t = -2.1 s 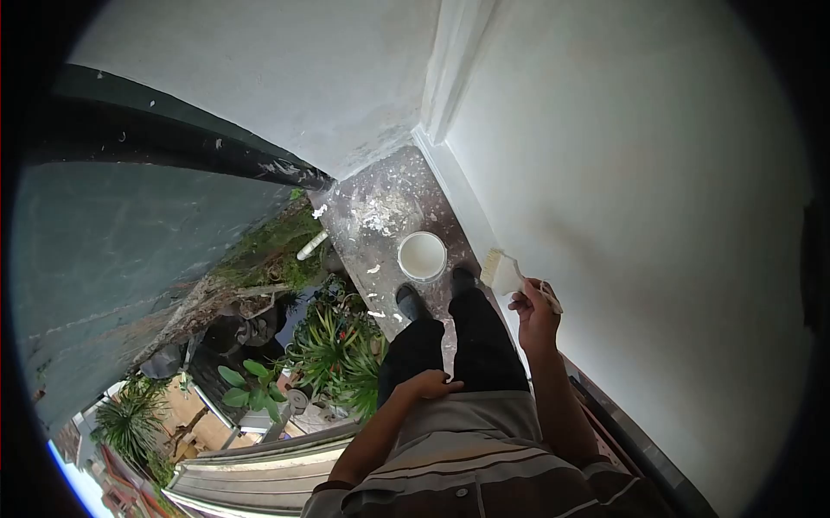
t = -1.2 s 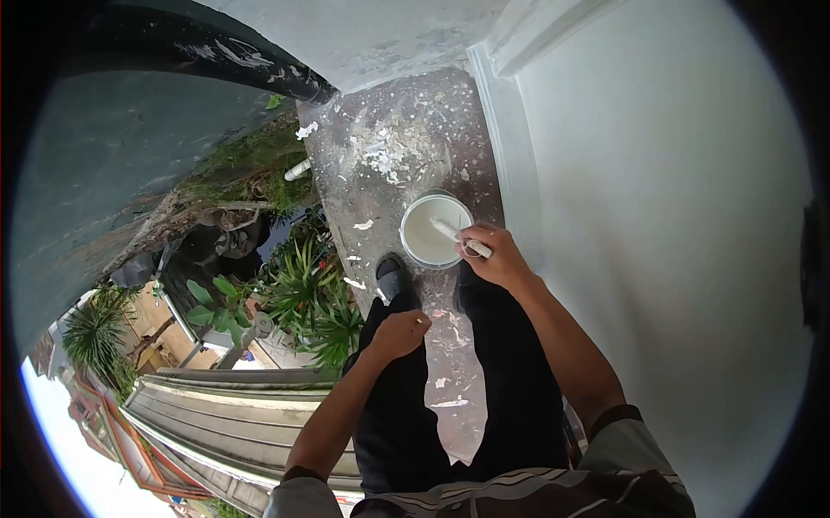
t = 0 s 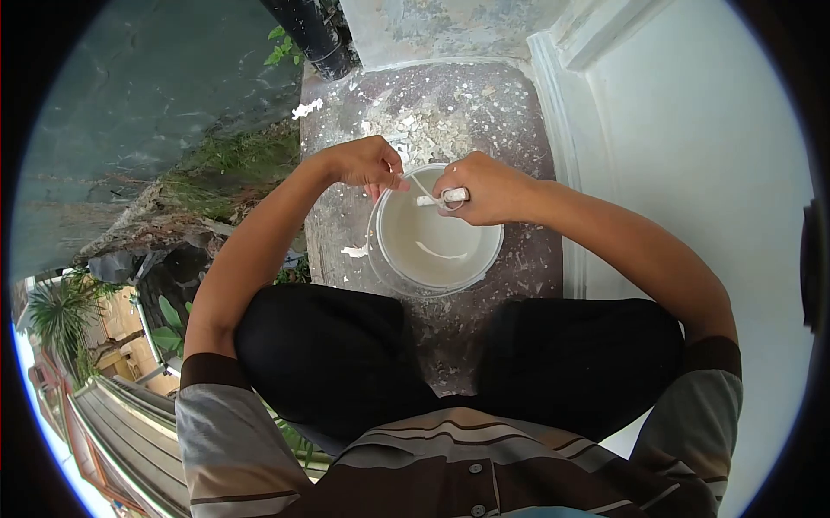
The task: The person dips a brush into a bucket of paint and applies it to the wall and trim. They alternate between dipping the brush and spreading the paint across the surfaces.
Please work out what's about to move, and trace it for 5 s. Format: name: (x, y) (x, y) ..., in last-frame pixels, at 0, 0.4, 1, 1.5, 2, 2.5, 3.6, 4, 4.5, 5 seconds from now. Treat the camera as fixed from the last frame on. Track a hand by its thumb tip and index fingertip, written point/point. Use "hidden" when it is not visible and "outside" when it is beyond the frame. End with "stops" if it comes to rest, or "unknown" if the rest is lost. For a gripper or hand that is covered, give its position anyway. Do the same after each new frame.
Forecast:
white paintbrush: (438, 199) (429, 224) (419, 216) (450, 200) (477, 196) (466, 226) (527, 11) hidden (507, 27) outside
left hand: (406, 190)/(393, 189) (403, 192)/(395, 189) (389, 195)/(391, 193) (391, 193)/(391, 190) (393, 193)/(392, 190) (392, 193)/(392, 191) (347, 114)/(348, 84) (392, 168)/(396, 124) (409, 179)/(411, 141) (403, 182)/(407, 147)
right hand: (447, 215)/(444, 204) (439, 236)/(431, 225) (435, 198)/(430, 201) (458, 188)/(454, 188) (473, 205)/(474, 195) (496, 256)/(489, 252) (538, 33)/(527, 22) outside (523, 50)/(514, 37) outside

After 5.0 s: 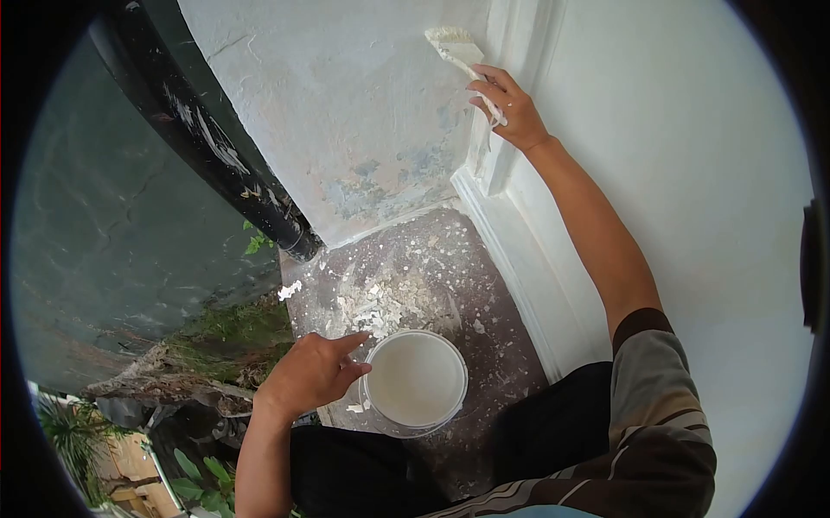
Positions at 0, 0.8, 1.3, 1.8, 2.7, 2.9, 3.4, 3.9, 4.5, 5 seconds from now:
white paintbrush: (467, 65) (466, 127) (454, 185) (447, 203) (480, 48) (466, 129) (489, 95) (457, 150) (470, 127) (486, 29)
right hand: (482, 103)/(473, 88) (485, 143)/(472, 133) (465, 191)/(453, 188) (461, 222)/(455, 224) (493, 86)/(479, 68) (478, 167)/(466, 154) (495, 116)/(494, 106) (470, 164)/(463, 160) (478, 158)/(470, 147) (502, 51)/(492, 42)

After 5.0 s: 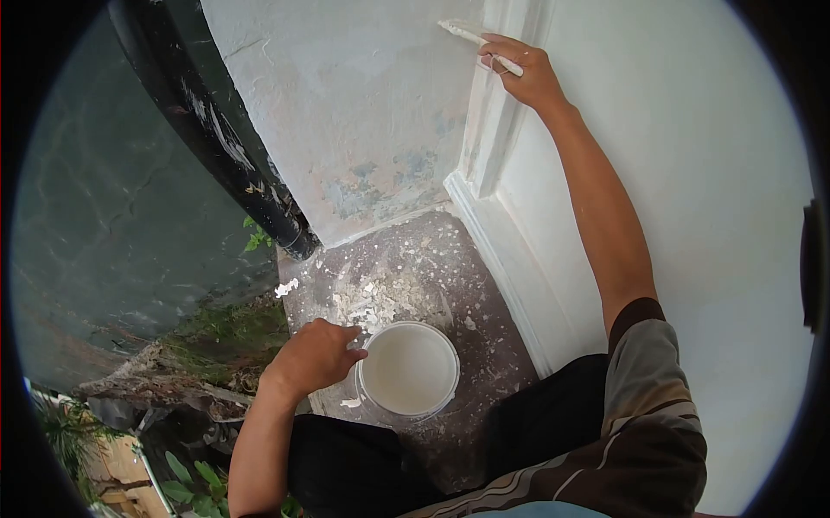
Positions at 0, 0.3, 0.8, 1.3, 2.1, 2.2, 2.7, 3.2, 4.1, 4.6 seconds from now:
white paintbrush: (477, 41) (401, 82) (365, 28) (358, 182) (329, 219) (304, 170) (312, 193) (240, 119) (213, 88) (249, 199)
left hand: (360, 355)/(355, 334) (361, 350)/(351, 337) (354, 338)/(341, 318) (358, 346)/(344, 335) (354, 350)/(343, 340) (353, 348)/(342, 339) (351, 352)/(338, 346) (352, 352)/(338, 347) (361, 351)/(348, 345) (348, 355)/(339, 347)
right hand: (491, 61)/(483, 53) (416, 123)/(407, 114) (376, 37)/(369, 27) (369, 198)/(362, 191) (334, 231)/(331, 223) (310, 181)/(308, 171) (323, 228)/(318, 222) (245, 133)/(235, 125) (218, 111)/(216, 104) (243, 204)/(247, 200)

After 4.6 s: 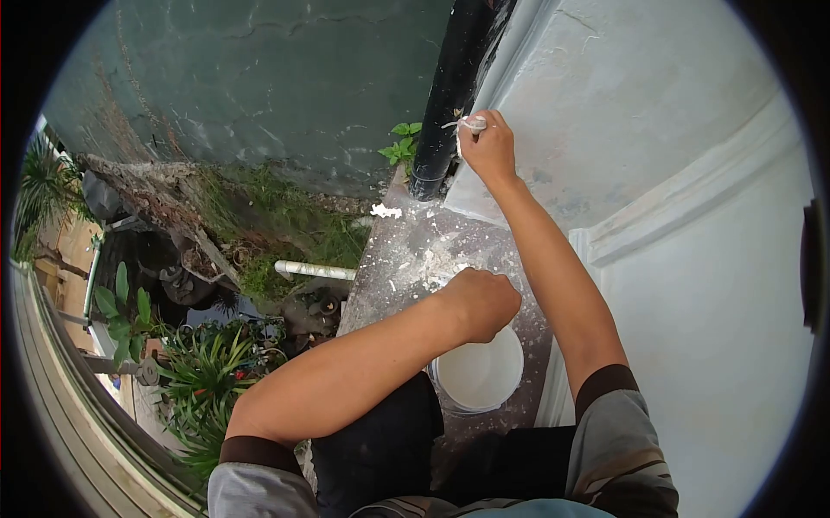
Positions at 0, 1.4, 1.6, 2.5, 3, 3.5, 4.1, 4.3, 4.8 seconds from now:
white paintbrush: (475, 124) (471, 80) (471, 64) (477, 58) (481, 54) (468, 116) (572, 95) (499, 173) (521, 155)
right hand: (466, 123)/(471, 123) (476, 74)/(474, 63) (480, 64)/(480, 51) unknown

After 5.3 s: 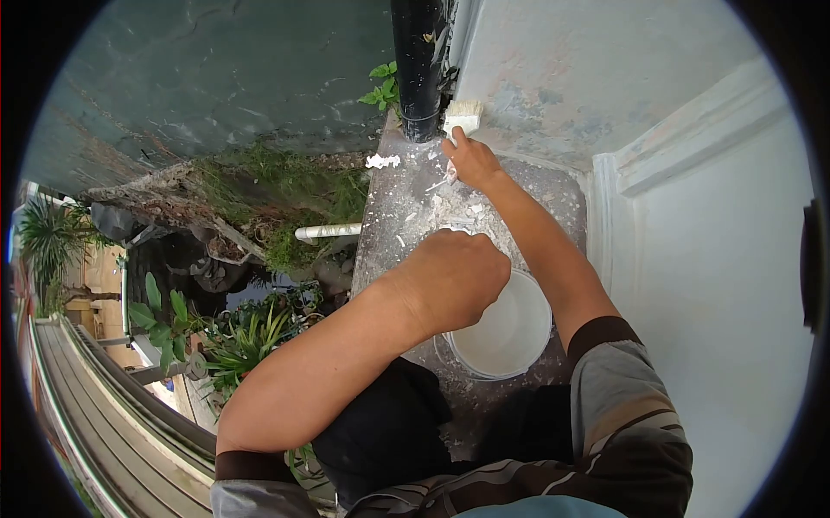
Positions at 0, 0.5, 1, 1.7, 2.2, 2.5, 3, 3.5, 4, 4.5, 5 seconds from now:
white paintbrush: (460, 127) (497, 96) (546, 114) (616, 246) (500, 303) (510, 294) (515, 292) (517, 297) (556, 281) (558, 297) (612, 170)
white paint bucket: (498, 325) (498, 325) (498, 325) (498, 322) (488, 304) (503, 308) (503, 306) (509, 308) (508, 307) (511, 306) (485, 299)
left hand: (489, 299)/(465, 287) (486, 304)/(467, 288) (467, 303)/(457, 293) (463, 294)/(460, 283) (466, 262)/(463, 250) (485, 269)/(479, 256) (485, 267)/(477, 255) (492, 269)/(484, 255) (492, 268)/(483, 257) (500, 266)/(491, 257) (457, 259)/(454, 251)
right hand: (457, 158)/(452, 147) (504, 111)/(496, 99) (548, 144)/(540, 127) (627, 244)/(620, 234) (515, 312)/(499, 305) (514, 308)/(505, 301) (516, 287)/(513, 281) (511, 303)/(512, 297) (554, 271)/(560, 269) (571, 309)/(562, 303) (612, 190)/(608, 180)

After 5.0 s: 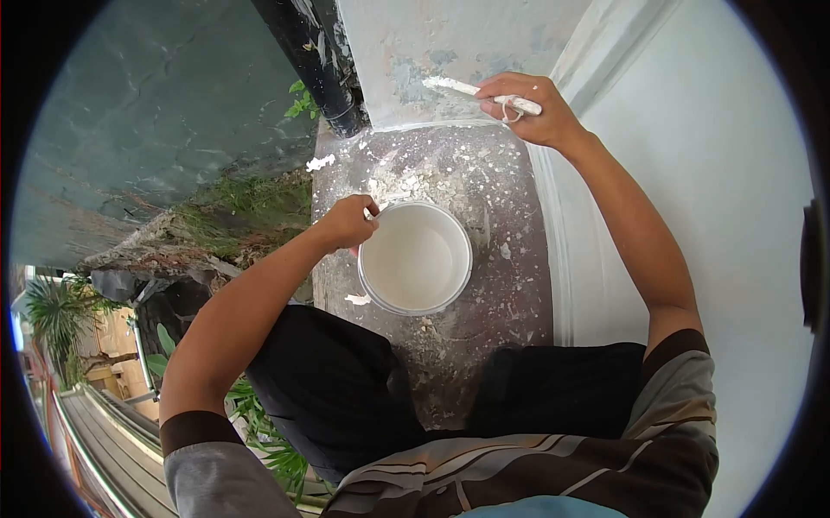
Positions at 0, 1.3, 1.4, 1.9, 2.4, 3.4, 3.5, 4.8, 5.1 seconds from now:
white paintbrush: (477, 92) (440, 95) (457, 69) (452, 101) (409, 28) (403, 28) (400, 52) (486, 83) (536, 31)
right hand: (486, 111)/(478, 102) (454, 110)/(443, 103) (470, 84)/(462, 76) (456, 128)/(453, 123) (417, 75)/(415, 70) (408, 62)/(407, 60) (406, 95)/(403, 90) (498, 95)/(491, 90) (528, 66)/(529, 59)

